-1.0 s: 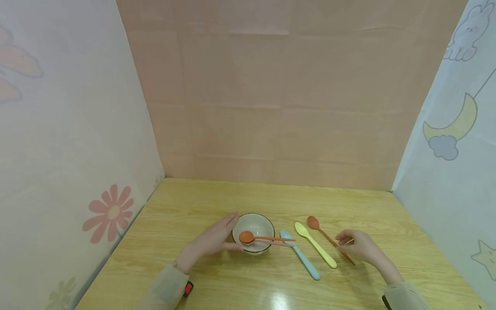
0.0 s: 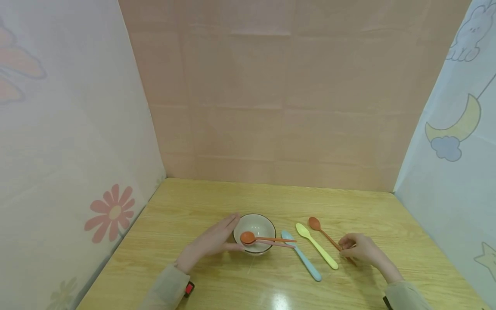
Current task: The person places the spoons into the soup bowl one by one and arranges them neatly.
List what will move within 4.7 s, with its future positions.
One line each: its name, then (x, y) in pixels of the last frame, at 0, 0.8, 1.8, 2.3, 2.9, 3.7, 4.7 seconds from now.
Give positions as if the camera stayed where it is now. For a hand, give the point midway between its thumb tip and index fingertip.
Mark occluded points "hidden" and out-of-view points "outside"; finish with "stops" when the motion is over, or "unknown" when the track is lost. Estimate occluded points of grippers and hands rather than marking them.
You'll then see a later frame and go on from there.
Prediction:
orange-brown wooden spoon: (328, 237) (328, 237) (326, 235) (327, 235) (326, 229) (320, 220) (304, 216)
right hand: (346, 253) (346, 254) (347, 250) (348, 249) (347, 243) (341, 234) (324, 227)

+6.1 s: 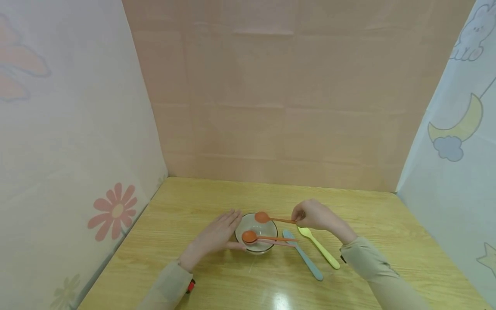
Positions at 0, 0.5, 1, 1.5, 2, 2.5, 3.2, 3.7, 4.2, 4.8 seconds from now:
orange-brown wooden spoon: (281, 220) (273, 223) (271, 227) (270, 231) (270, 233) stops
right hand: (300, 226) (292, 228) (289, 230) (288, 234) (287, 236) (288, 237) (289, 234) (295, 231) (305, 231) (315, 235)

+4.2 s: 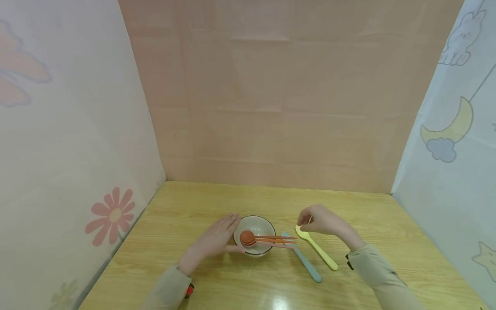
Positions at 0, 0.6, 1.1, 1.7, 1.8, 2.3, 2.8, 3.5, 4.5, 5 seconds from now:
right hand: (304, 232) (314, 236) (321, 242) (327, 250) (328, 251) (333, 257) (332, 262) stops

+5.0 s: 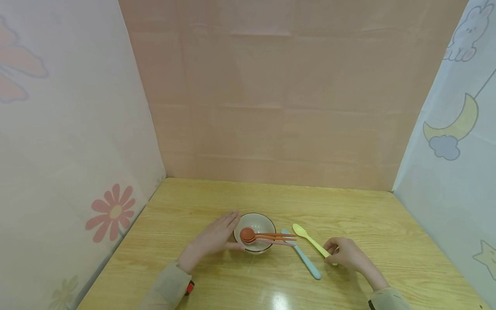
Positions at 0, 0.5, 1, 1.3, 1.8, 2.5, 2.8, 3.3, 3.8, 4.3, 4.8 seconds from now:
yellow plastic spoon: (315, 245) (316, 244) (316, 238) (318, 234) (316, 226) (306, 219) (301, 217) (294, 215) (287, 217) (282, 219) (275, 221)
right hand: (331, 260) (332, 260) (334, 254) (335, 250) (333, 240) (322, 230) (318, 228) (311, 225) (304, 225) (300, 226) (294, 226)

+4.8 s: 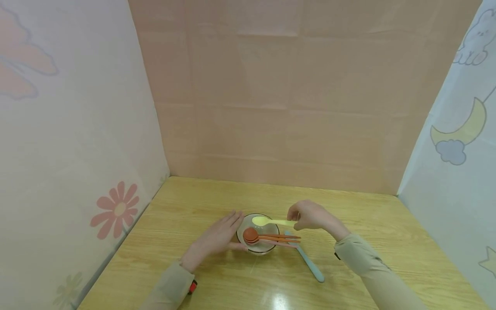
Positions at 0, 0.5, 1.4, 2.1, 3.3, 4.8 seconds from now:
yellow plastic spoon: (279, 222) (275, 225) (270, 229) stops
right hand: (298, 228) (293, 230) (289, 232) (289, 231) (303, 231) (317, 254)

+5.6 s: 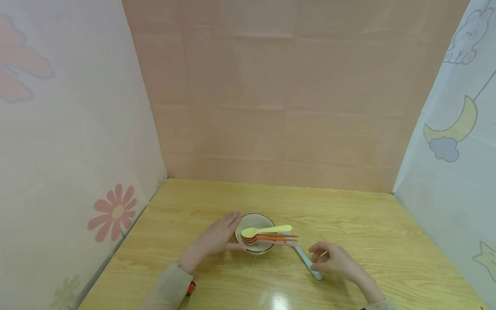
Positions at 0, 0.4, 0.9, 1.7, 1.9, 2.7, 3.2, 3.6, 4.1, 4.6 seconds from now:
light blue plastic spoon: (302, 254) (302, 254) (302, 254) (303, 256) (303, 255) (307, 242) (307, 229) (306, 222) (302, 214) (294, 213)
right hand: (316, 265) (316, 270) (315, 272) (316, 274) (316, 273) (324, 259) (324, 245) (323, 236) (320, 228) (312, 224)

